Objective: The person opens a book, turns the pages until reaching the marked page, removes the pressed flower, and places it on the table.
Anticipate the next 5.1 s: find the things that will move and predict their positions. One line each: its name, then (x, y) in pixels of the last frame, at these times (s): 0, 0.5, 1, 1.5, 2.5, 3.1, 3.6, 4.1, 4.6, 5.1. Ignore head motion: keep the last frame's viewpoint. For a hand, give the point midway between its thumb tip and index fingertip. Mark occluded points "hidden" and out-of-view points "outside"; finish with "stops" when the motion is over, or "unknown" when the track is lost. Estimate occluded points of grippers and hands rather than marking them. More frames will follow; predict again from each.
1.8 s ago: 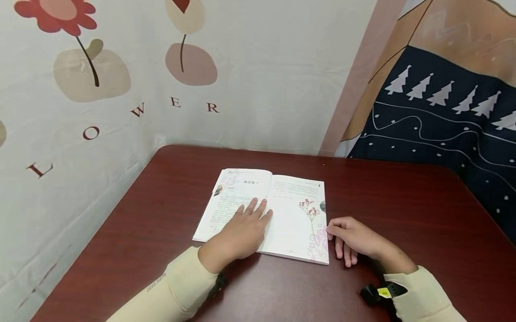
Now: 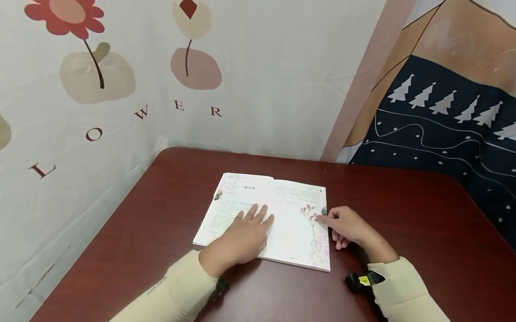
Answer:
pressed pink flower sprig: (310, 216) (311, 217) (316, 215) (317, 216) (322, 215) (333, 219) (338, 219) (338, 219) (337, 212) (337, 212)
right hand: (317, 225) (318, 224) (319, 223) (319, 221) (324, 221) (334, 222) (340, 221) (340, 218) (330, 226) (322, 234)

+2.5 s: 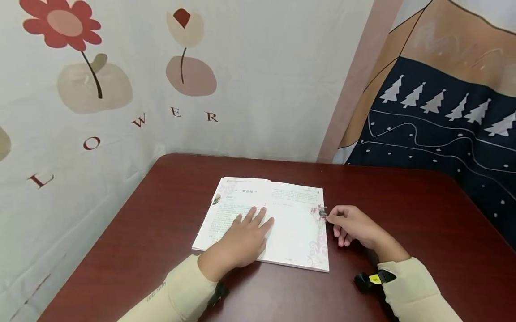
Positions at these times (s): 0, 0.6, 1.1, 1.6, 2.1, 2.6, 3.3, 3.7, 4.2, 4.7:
pressed pink flower sprig: (319, 216) (330, 219) (335, 219) (335, 219) (334, 212) stops
right hand: (321, 222) (332, 222) (338, 221) (337, 218) (328, 226) (319, 235) stops

